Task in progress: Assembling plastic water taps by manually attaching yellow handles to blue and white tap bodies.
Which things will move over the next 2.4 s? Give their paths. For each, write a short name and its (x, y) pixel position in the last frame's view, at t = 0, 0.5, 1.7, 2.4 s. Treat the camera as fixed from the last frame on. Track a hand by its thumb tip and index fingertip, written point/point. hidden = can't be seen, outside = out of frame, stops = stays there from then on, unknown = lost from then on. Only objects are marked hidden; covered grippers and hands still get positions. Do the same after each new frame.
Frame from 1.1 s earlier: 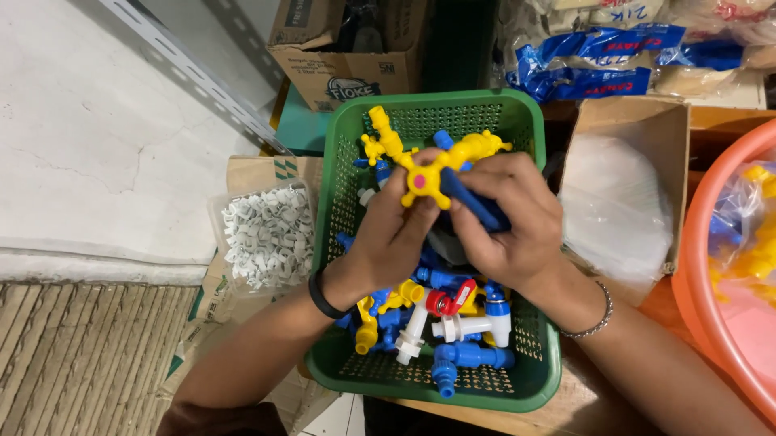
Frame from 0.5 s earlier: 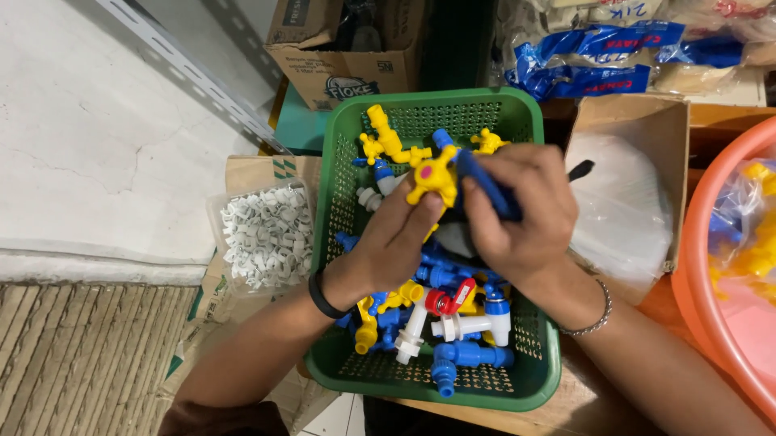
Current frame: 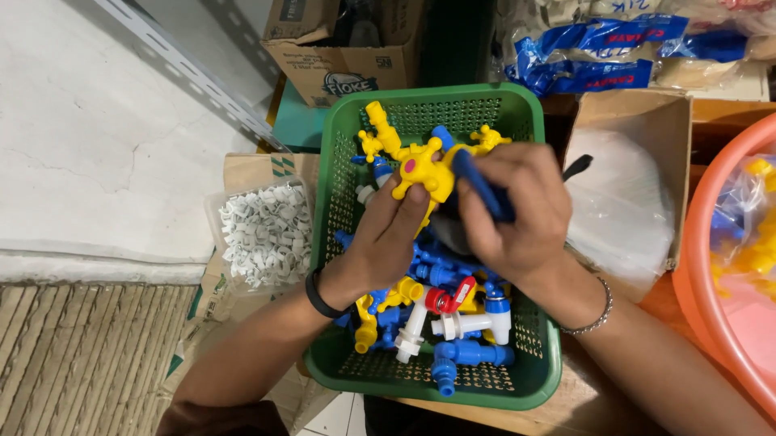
yellow plastic tap with cross handle: (430, 177) (438, 177) (448, 191) (449, 194)
dark blue and black cloth: (484, 189) (495, 182) (504, 183) (506, 182)
left hand: (421, 177)/(465, 166) (420, 191)/(451, 191) (415, 203)/(457, 159) (413, 197)/(451, 167)
right hand: (464, 177)/(470, 163) (487, 158)/(488, 143) (484, 169)/(485, 153) (488, 161)/(491, 152)

